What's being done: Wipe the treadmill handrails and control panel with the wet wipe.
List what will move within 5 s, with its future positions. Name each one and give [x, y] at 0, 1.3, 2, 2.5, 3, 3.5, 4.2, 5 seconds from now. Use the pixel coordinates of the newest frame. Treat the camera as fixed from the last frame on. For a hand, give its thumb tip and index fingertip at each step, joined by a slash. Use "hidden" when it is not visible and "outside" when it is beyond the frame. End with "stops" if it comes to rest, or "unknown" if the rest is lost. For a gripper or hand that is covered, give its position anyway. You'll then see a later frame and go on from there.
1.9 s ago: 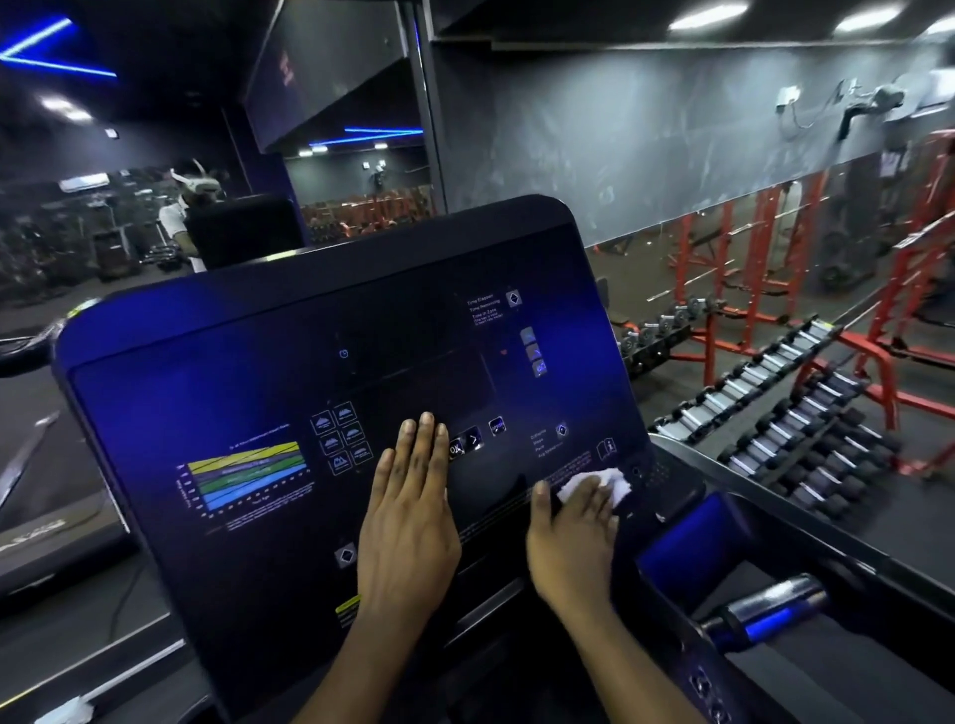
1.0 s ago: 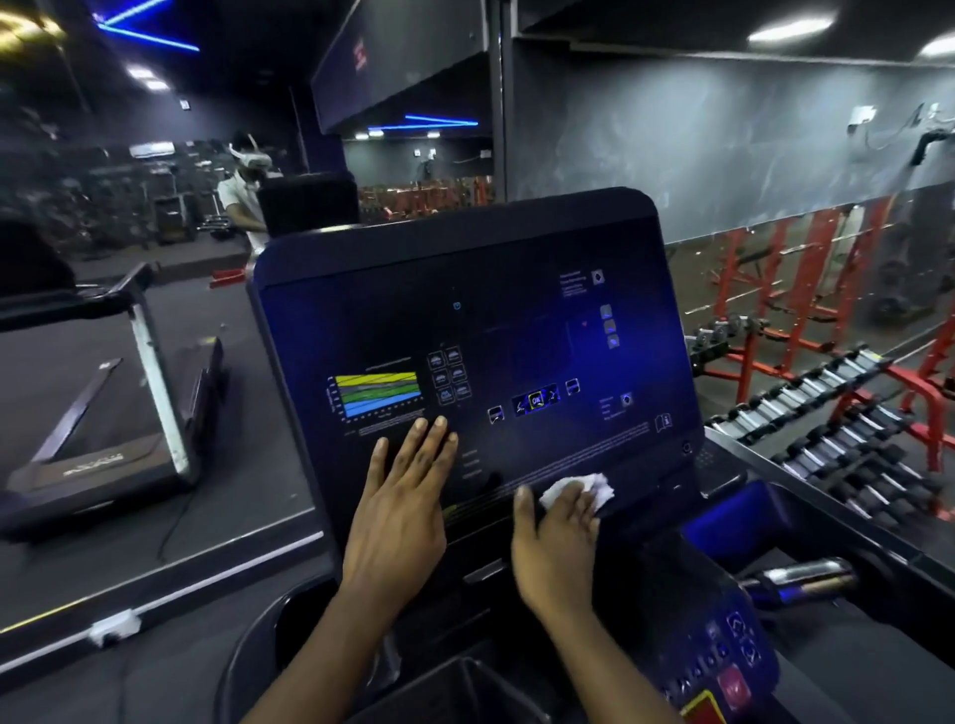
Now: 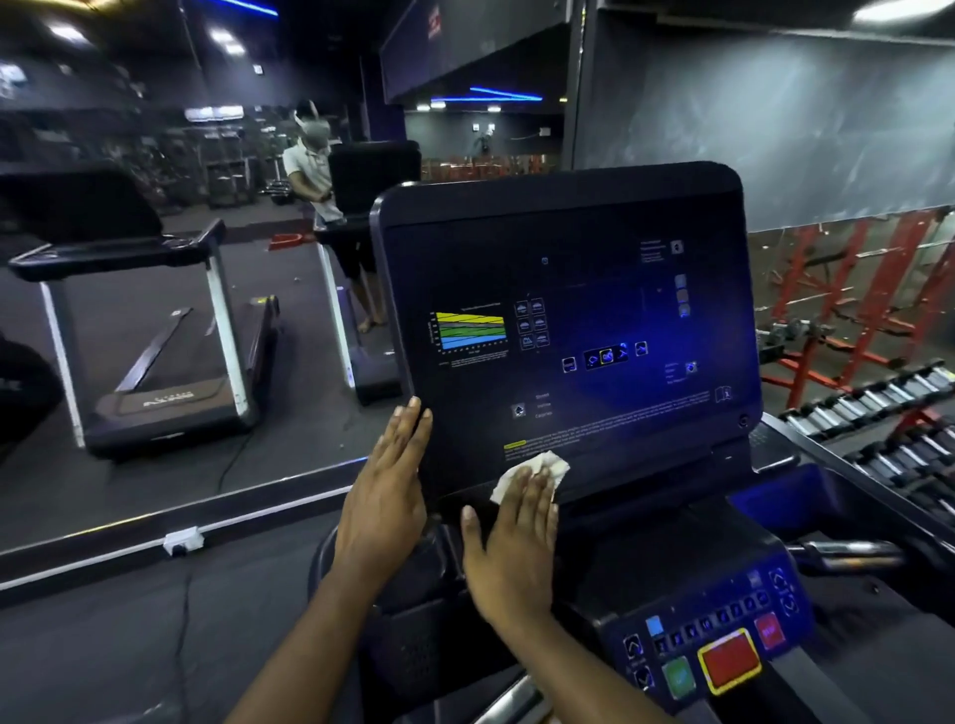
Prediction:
white wet wipe: [531, 473] [581, 478] [709, 447] [561, 499] [726, 436] [764, 399] [765, 393] [756, 338]
left hand: [403, 476]/[424, 410] [467, 489]/[499, 434] [475, 505]/[508, 444] [482, 490]/[503, 439] [586, 446]/[600, 402] [651, 424]/[656, 375] [683, 418]/[676, 368] [700, 337]/[694, 291]
right hand: [469, 506]/[532, 466] [551, 521]/[564, 515] [661, 475]/[706, 449] [516, 550]/[573, 495] [672, 432]/[718, 429] [746, 399]/[756, 395] [771, 382]/[744, 384] [761, 318]/[736, 330]

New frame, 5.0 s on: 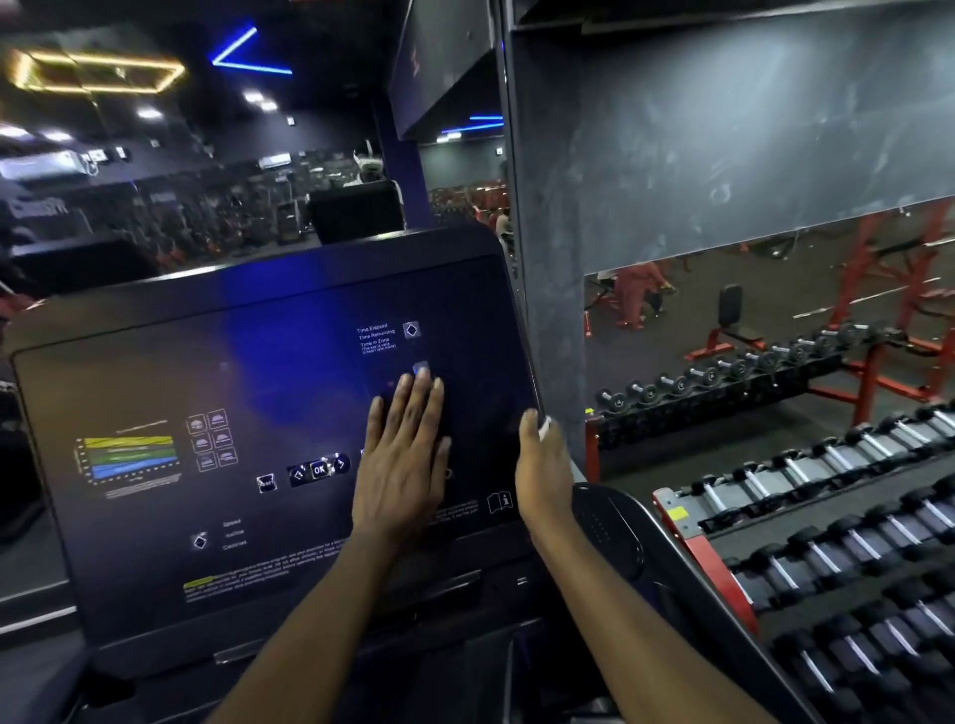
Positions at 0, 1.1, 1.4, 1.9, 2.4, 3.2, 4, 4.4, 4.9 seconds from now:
white wet wipe: [545, 427] [533, 394] [500, 267] [506, 270] [382, 238] [404, 235] [393, 240] [204, 274] [145, 284]
left hand: [442, 438]/[432, 382] [408, 332]/[383, 281] [375, 303]/[359, 250] [352, 270]/[331, 243] [351, 272]/[335, 241] [383, 240]/[388, 252] [376, 258]/[384, 251] [179, 285]/[198, 291] [115, 295]/[146, 287]
right hand: [530, 407]/[538, 413] [494, 389]/[530, 382] [456, 257]/[498, 260] [471, 266]/[509, 258] [369, 237]/[389, 237] [491, 223]/[488, 248] [459, 229]/[461, 221] [398, 227]/[405, 236] [299, 239]/[305, 270]

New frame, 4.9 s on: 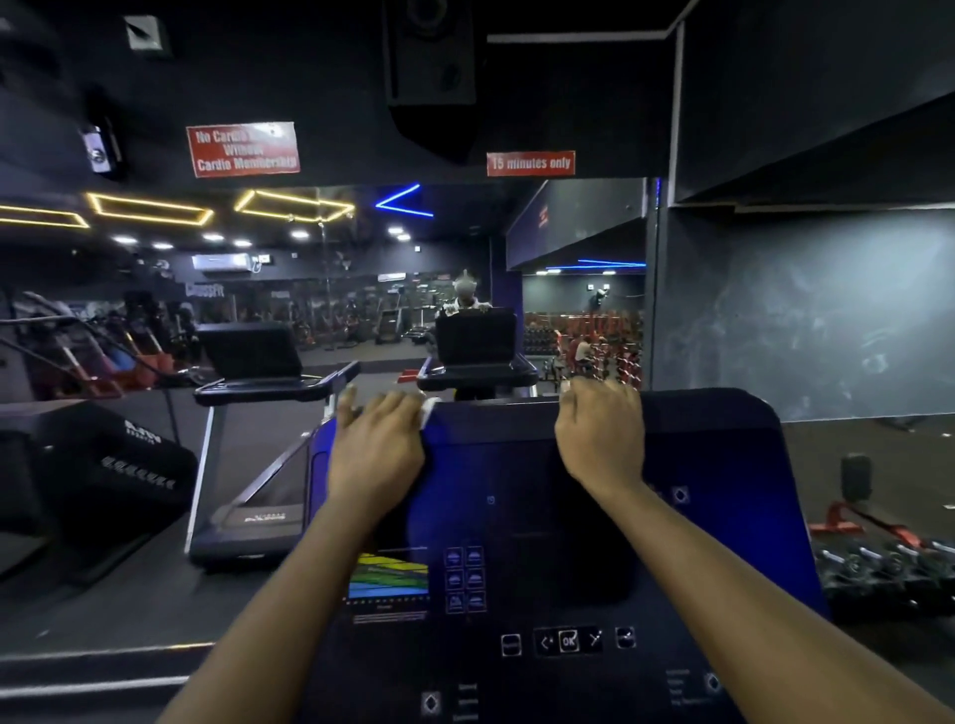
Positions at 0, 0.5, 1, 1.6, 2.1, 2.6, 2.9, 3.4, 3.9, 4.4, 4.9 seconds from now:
white wet wipe: [427, 409] [364, 410] [305, 477] [309, 507] [297, 621] outside outside outside outside outside outside
left hand: [408, 418]/[419, 409] [346, 421]/[356, 406] [300, 494]/[320, 494] [302, 529]/[307, 497] [288, 643]/[302, 605] outside outside outside outside outside unknown
right hand: [572, 387]/[568, 416] [422, 394]/[434, 425] [371, 403]/[394, 407] [308, 470]/[285, 438] [276, 514]/[292, 505] [276, 560]/[299, 552] [278, 586]/[298, 566] [278, 594]/[298, 577] [259, 645]/[234, 641] outside outside

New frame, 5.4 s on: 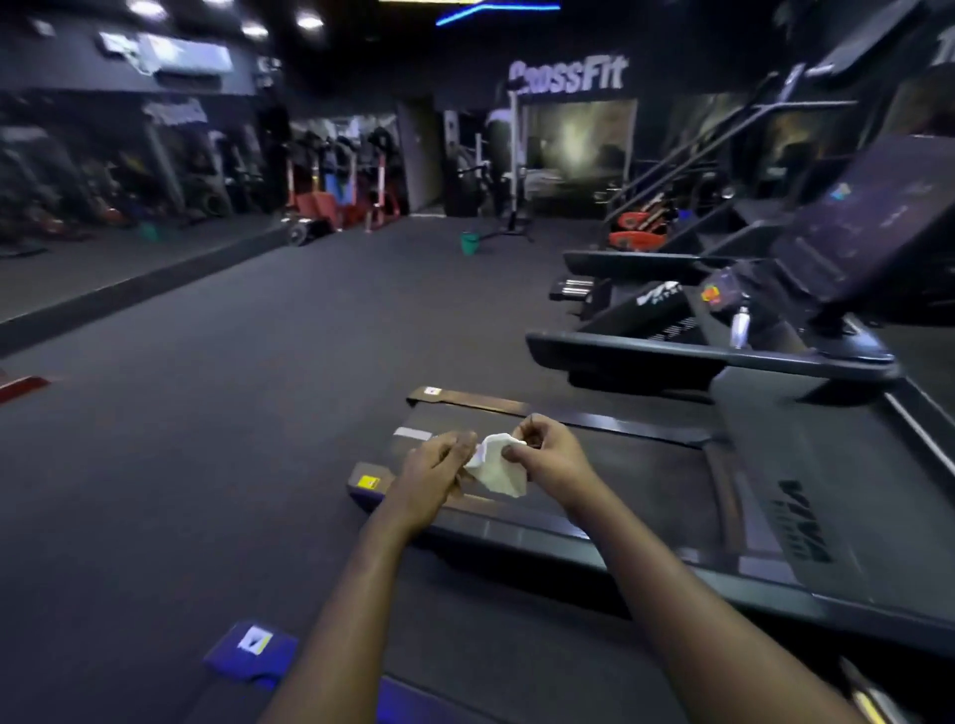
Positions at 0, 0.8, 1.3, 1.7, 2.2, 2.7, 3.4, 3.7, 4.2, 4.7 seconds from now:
white wet wipe: [497, 464] [280, 394] [358, 324] [414, 299] [494, 269] [568, 283] [545, 319] [533, 330] [532, 331] [544, 327]
left hand: [472, 434]/[468, 467] [260, 392]/[255, 383] [324, 313]/[327, 310] [390, 284]/[394, 282] [485, 249]/[489, 249] [569, 259]/[573, 260] [591, 330]/[597, 341] [583, 340]/[585, 351] stops
right hand: [507, 457]/[512, 450] [299, 386]/[293, 389] [361, 318]/[365, 325] [419, 295]/[418, 298] [500, 267]/[496, 268] [574, 282]/[569, 282] [539, 319]/[549, 320] [551, 328]/[540, 337] [553, 324]/[535, 344] [568, 323]/[544, 338]

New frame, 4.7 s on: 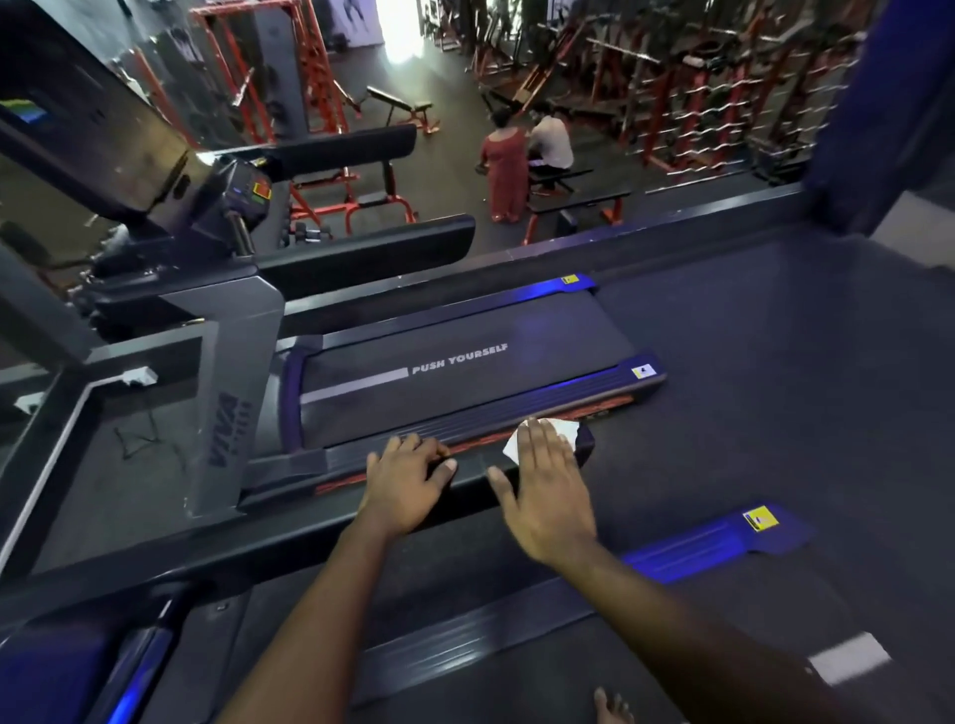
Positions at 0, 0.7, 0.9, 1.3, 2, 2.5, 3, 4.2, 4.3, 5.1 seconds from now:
white wet wipe: [540, 440] [554, 438] [571, 427] [563, 432] [529, 438] [461, 460] [452, 455] [366, 493] [329, 503] [248, 526]
left hand: [450, 456]/[446, 453] [449, 458]/[445, 450] [447, 463]/[446, 447] [422, 464]/[424, 462] [385, 470]/[390, 477] [383, 473]/[387, 470] [322, 486]/[325, 492] [269, 537]/[265, 500] [268, 537]/[260, 499] [167, 580]/[172, 533]
right hand: [497, 467]/[527, 431] [509, 458]/[548, 424] [524, 426]/[574, 407] [512, 432]/[565, 412] [483, 450]/[524, 422] [434, 491]/[455, 443] [407, 487]/[442, 442] [365, 551]/[338, 484] [331, 556]/[306, 492] [239, 601]/[222, 517]

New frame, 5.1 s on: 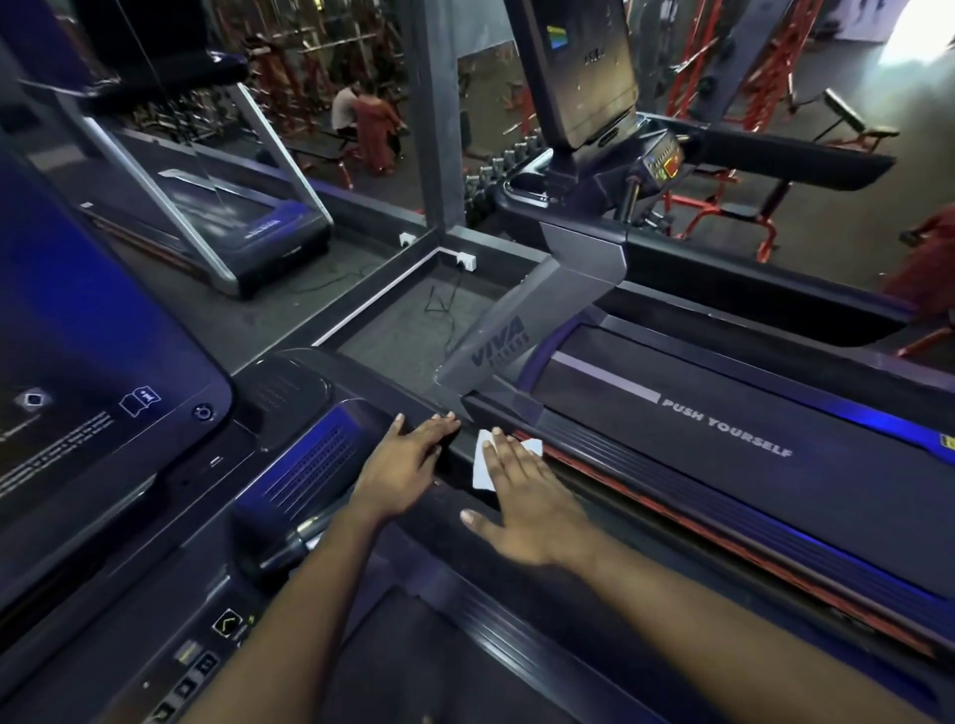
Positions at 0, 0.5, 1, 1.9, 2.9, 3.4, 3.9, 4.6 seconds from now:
white wet wipe: [503, 460] [474, 443] [485, 450] [510, 440] [532, 454] [512, 451] [513, 457] [589, 484]
left hand: [432, 446]/[455, 416] [421, 421]/[446, 403] [421, 423]/[445, 403] [450, 433]/[447, 400] [451, 432]/[448, 397] [448, 432]/[445, 398] [464, 436]/[451, 401] [471, 444]/[452, 408]
right hand: [465, 510]/[491, 436] [437, 490]/[464, 416] [448, 501]/[479, 426] [510, 409]/[488, 433] [530, 425]/[509, 453] [503, 464]/[502, 432] [500, 475]/[507, 438] [602, 450]/[563, 479]

